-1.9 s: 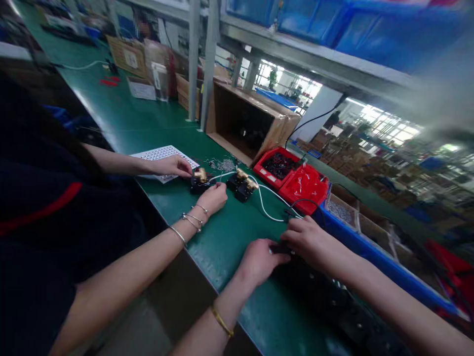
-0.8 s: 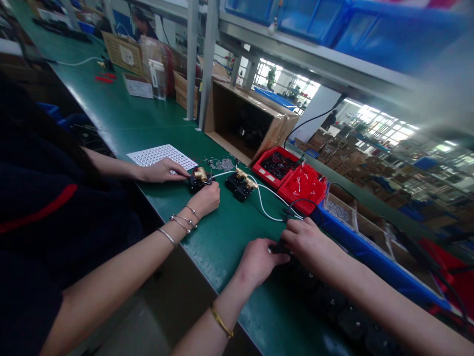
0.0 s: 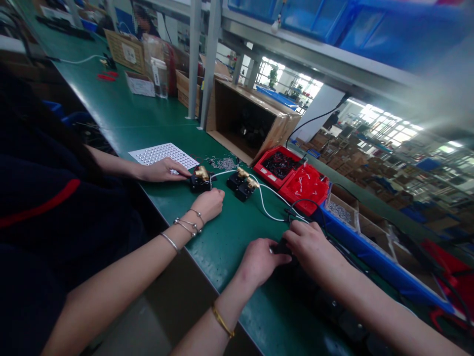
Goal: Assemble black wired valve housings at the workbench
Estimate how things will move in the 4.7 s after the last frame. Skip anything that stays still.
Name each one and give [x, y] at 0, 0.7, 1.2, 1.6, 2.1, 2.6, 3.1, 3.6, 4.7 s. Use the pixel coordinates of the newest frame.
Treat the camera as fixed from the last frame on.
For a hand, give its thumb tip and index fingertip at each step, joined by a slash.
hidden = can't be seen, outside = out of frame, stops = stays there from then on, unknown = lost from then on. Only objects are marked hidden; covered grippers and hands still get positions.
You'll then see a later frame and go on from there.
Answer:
right hand: [290, 243]/[287, 247] [286, 241]/[287, 247] [290, 244]/[284, 244] [290, 243]/[287, 249] [290, 244]/[285, 243] [292, 253]/[283, 250] [285, 245]/[282, 247] [295, 287]/[292, 290] [314, 273]/[308, 265]

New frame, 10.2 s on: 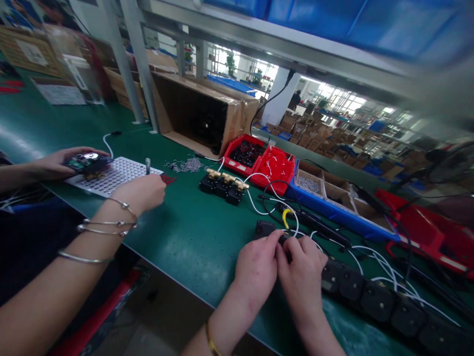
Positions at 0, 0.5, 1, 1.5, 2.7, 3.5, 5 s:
small black round cap: hidden hidden [296, 288] [306, 285] [309, 286] [303, 254] hidden
handful of small black caps: hidden [278, 295] [291, 304] [301, 309] hidden hidden hidden
left hand: [276, 248]/[285, 232] [273, 257]/[281, 260] [292, 261]/[301, 271] [313, 273]/[318, 297] [310, 278]/[307, 298] [301, 275]/[305, 246] unknown
right hand: [281, 243]/[282, 253] [286, 305]/[280, 285] [301, 299]/[295, 294] [309, 289]/[305, 282] [316, 292]/[311, 287] [309, 257]/[302, 258] [321, 317]/[315, 309]

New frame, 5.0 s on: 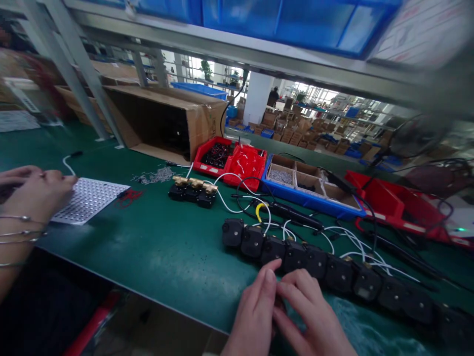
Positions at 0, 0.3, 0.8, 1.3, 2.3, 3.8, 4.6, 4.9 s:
small black round cap: hidden [285, 296] [297, 286] [307, 280] [298, 261] [288, 249] stops
handful of small black caps: hidden [280, 309] [278, 301] [277, 293] [275, 282] hidden hidden hidden
right hand: [278, 302]/[271, 295] [288, 298]/[285, 296] [300, 293]/[297, 284] [307, 288]/[306, 276] [299, 262]/[299, 266] [294, 251]/[291, 254] [293, 250]/[291, 255] [287, 250]/[289, 257]

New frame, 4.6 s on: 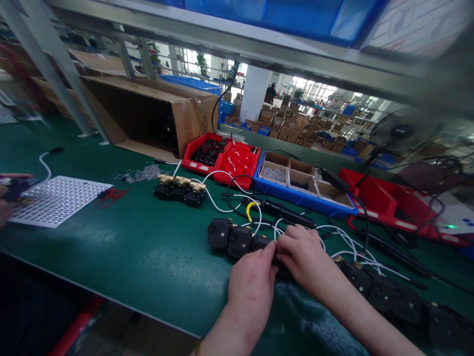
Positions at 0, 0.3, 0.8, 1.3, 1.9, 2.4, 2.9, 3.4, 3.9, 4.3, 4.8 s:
small black round cap: hidden hidden hidden hidden hidden hidden hidden [304, 304] [318, 297] [319, 297] [320, 292]
handful of small black caps: hidden hidden hidden hidden hidden hidden [291, 327] [302, 323] [306, 325] [296, 300] [292, 297]
left hand: [271, 268]/[279, 244] [271, 267]/[277, 255] [272, 268]/[279, 243] [272, 268]/[280, 246] [273, 265]/[278, 242] [274, 269]/[277, 238] [290, 275]/[307, 295] [303, 270]/[324, 301] [324, 291]/[320, 317] [328, 302]/[314, 298] [319, 303]/[312, 291]
right hand: [282, 252]/[280, 257] [276, 252]/[277, 259] [283, 252]/[283, 257] [282, 252]/[276, 256] [285, 256]/[277, 257] [290, 261]/[287, 260] [300, 329]/[292, 313] [312, 310]/[306, 314] [323, 299]/[318, 309] [323, 303]/[316, 288] [329, 297]/[325, 294]

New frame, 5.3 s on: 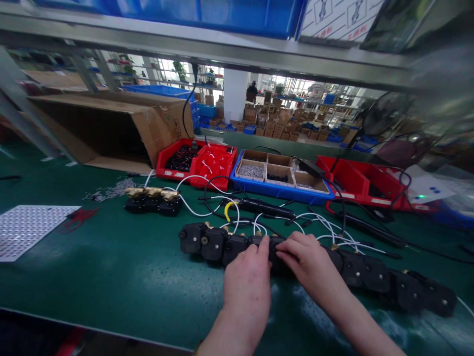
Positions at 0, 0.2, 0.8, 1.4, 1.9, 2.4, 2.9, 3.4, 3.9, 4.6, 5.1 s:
small black round cap: [275, 249] [273, 248] [274, 244] [273, 244] [272, 244] [274, 241] [272, 237] [275, 242] [277, 245] [275, 247] [274, 247]
left hand: [262, 264]/[267, 238] [264, 260]/[268, 240] [266, 255]/[271, 242] [266, 252]/[271, 245] [265, 253]/[269, 249] [268, 254]/[268, 248] [271, 230]/[276, 228] [276, 237]/[279, 236] stops
right hand: [281, 250]/[276, 254] [280, 250]/[273, 252] [280, 244]/[277, 249] [278, 245]/[276, 250] [277, 245]/[274, 251] [278, 239]/[275, 239] [276, 240]/[271, 240] [279, 252]/[272, 253] [286, 265]/[273, 253] [286, 265]/[273, 260] [275, 254]/[275, 251]

